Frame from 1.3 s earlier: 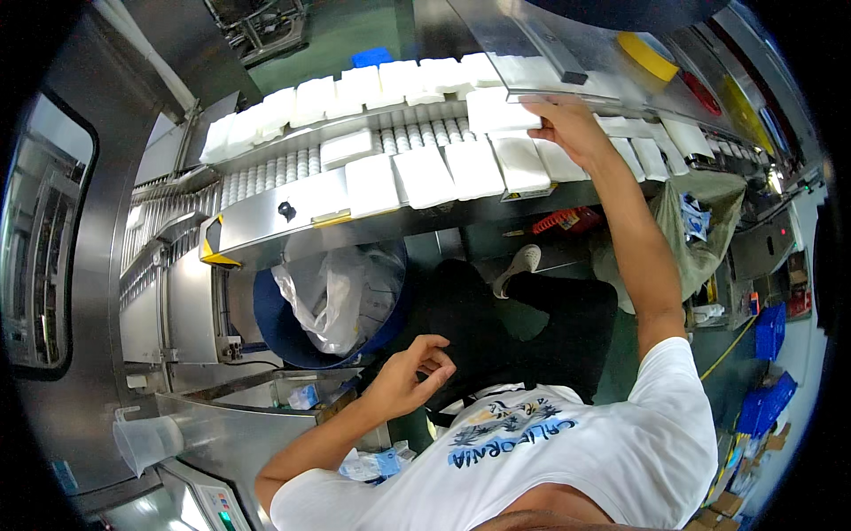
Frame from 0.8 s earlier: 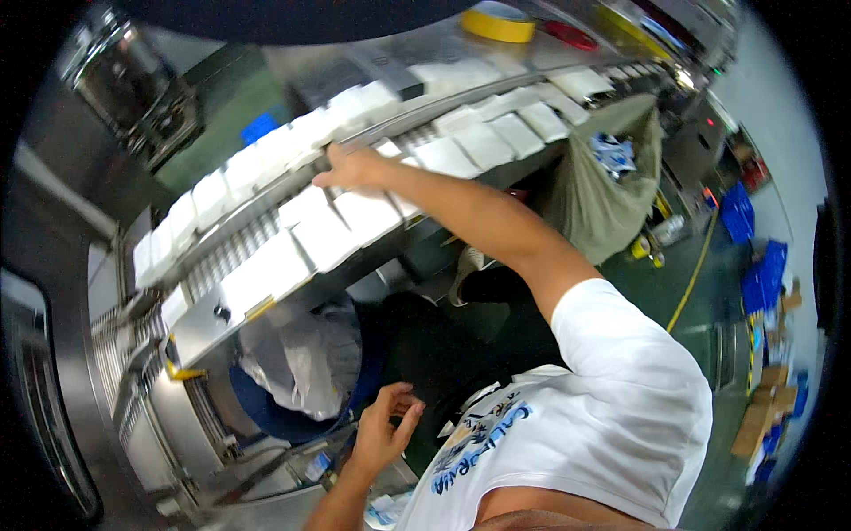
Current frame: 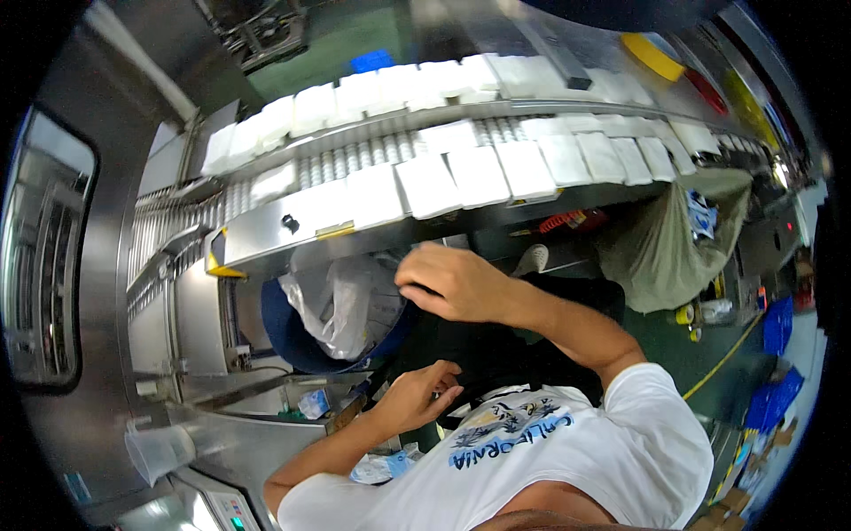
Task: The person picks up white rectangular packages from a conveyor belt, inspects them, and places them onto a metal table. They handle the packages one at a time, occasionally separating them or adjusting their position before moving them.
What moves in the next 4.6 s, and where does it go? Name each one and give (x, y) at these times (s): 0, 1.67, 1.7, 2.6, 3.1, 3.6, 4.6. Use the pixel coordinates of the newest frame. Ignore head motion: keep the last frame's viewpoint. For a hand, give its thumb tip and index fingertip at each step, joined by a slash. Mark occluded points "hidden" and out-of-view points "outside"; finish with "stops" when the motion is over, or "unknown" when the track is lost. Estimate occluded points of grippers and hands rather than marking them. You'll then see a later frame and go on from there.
white rectangular package: hidden (421, 360) (421, 359) (413, 332) (423, 334) (446, 349) (434, 328)
left hand: (460, 391)/(456, 372) (371, 340)/(412, 323) (377, 343)/(414, 324) (433, 354)/(411, 314) (436, 348)/(422, 313) (454, 366)/(433, 316) (434, 362)/(425, 340)
right hand: (411, 295)/(411, 282) (433, 376)/(424, 341) (431, 375)/(421, 340) (435, 340)/(438, 328) (434, 316)/(445, 294) (449, 350)/(445, 325) (451, 327)/(448, 308)

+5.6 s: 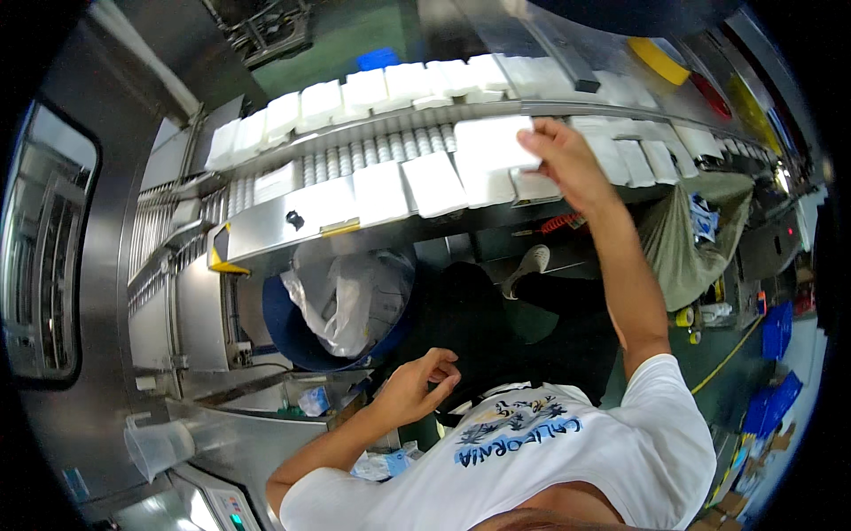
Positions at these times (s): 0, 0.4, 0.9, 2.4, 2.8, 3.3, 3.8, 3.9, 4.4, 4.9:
white rectangular package: hidden hidden hidden hidden hidden hidden hidden hidden (443, 138) (450, 116)
left hand: (456, 380)/(453, 359) (456, 382)/(452, 360) (455, 394)/(451, 376) (435, 417)/(427, 392) (424, 409)/(425, 389) (432, 416)/(425, 391) (443, 419)/(435, 395) (443, 420)/(435, 396) (445, 414)/(436, 390) (455, 394)/(451, 370)
right hand: (520, 134)/(512, 133) (508, 123)/(522, 100) (436, 299)/(434, 285) (437, 310)/(444, 312) (433, 313)/(440, 313) (435, 313)/(438, 313) (443, 310)/(447, 311) (443, 313)/(445, 314) (464, 123)/(488, 125) (473, 96)/(478, 93)

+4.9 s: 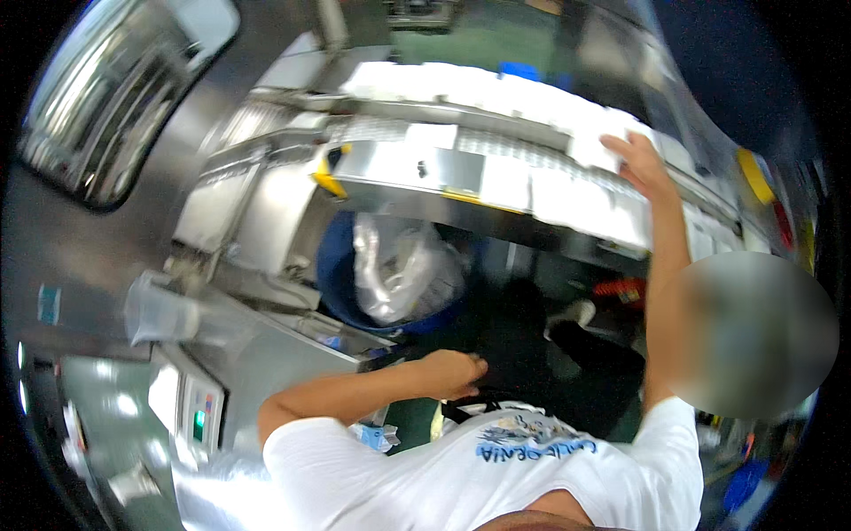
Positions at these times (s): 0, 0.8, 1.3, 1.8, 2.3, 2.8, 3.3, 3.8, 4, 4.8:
white rectangular package: (597, 146) (505, 314) (498, 306) (501, 316) (518, 341) (515, 339) (628, 157) (649, 172) (649, 172) hidden
left hand: (476, 393)/(482, 369) (483, 329)/(489, 302) (495, 343)/(491, 299) (494, 341)/(495, 302) (491, 353)/(492, 308) (489, 355)/(494, 308) (493, 355)/(495, 315) (486, 355)/(490, 324) (491, 358)/(496, 330) (463, 402)/(469, 383)
right hand: (602, 140)/(603, 139) (511, 314)/(519, 292) (511, 334)/(520, 325) (511, 311)/(525, 301) (501, 348)/(507, 313) (508, 347)/(511, 323) (623, 158)/(620, 163) (580, 151)/(594, 149) (611, 176)/(620, 170) (468, 334)/(465, 340)

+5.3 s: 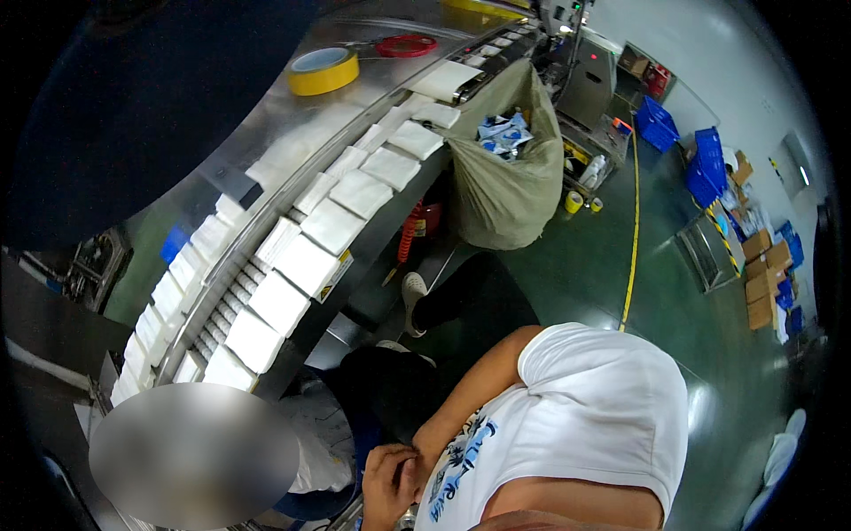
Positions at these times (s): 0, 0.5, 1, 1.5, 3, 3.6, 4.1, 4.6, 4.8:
left hand: (413, 461)/(411, 458) (404, 463)/(408, 455) (394, 441)/(394, 442) (381, 450)/(391, 443) (390, 424)/(391, 428) (390, 428)/(394, 428) (379, 440)/(388, 440) (386, 444)/(389, 449) (391, 439)/(393, 438)

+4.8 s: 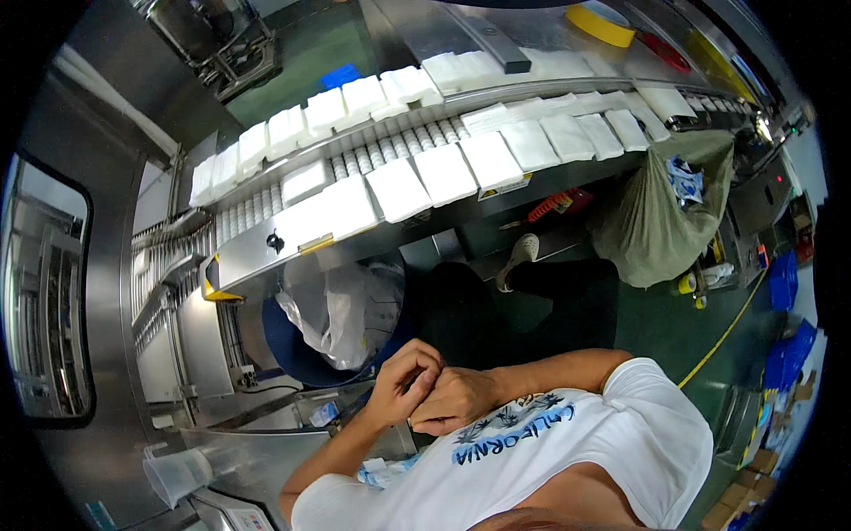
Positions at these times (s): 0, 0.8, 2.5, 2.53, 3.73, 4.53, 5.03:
left hand: (435, 372)/(437, 373) (450, 363)/(452, 365) (476, 402)/(456, 392) (475, 402)/(456, 392) (479, 402)/(455, 390) (475, 401)/(451, 392) (471, 401)/(444, 390)
right hand: (421, 427)/(422, 423) (435, 418)/(435, 413) (457, 436)/(452, 431) (459, 436)/(454, 431) (464, 431)/(456, 430) (463, 430)/(451, 430) (438, 429)/(425, 425)

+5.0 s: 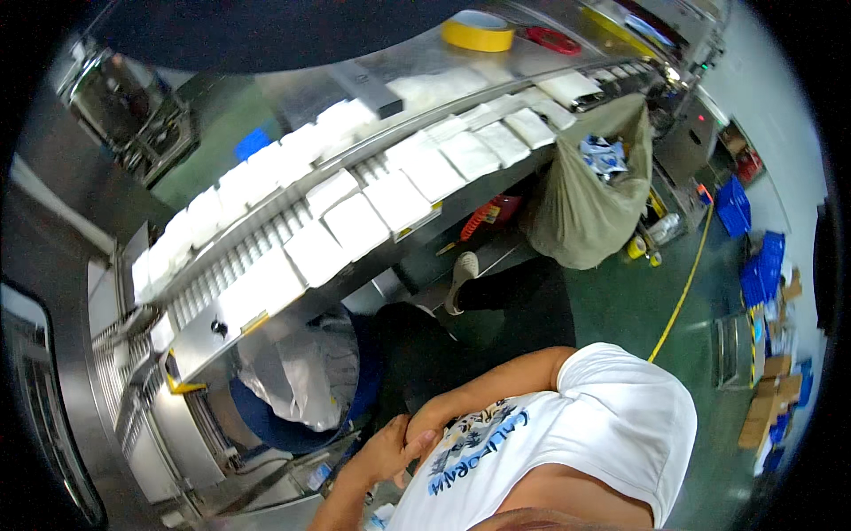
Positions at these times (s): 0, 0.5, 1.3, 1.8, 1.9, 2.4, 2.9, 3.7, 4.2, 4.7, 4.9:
right hand: (422, 462)/(409, 461) (425, 460)/(421, 467) (433, 459)/(430, 465) (443, 455)/(440, 461) (443, 455)/(440, 461) (442, 455)/(438, 461) (432, 459)/(425, 464) (427, 464)/(419, 467) (436, 462)/(427, 465) (421, 465)/(411, 466) (411, 459)/(401, 458)

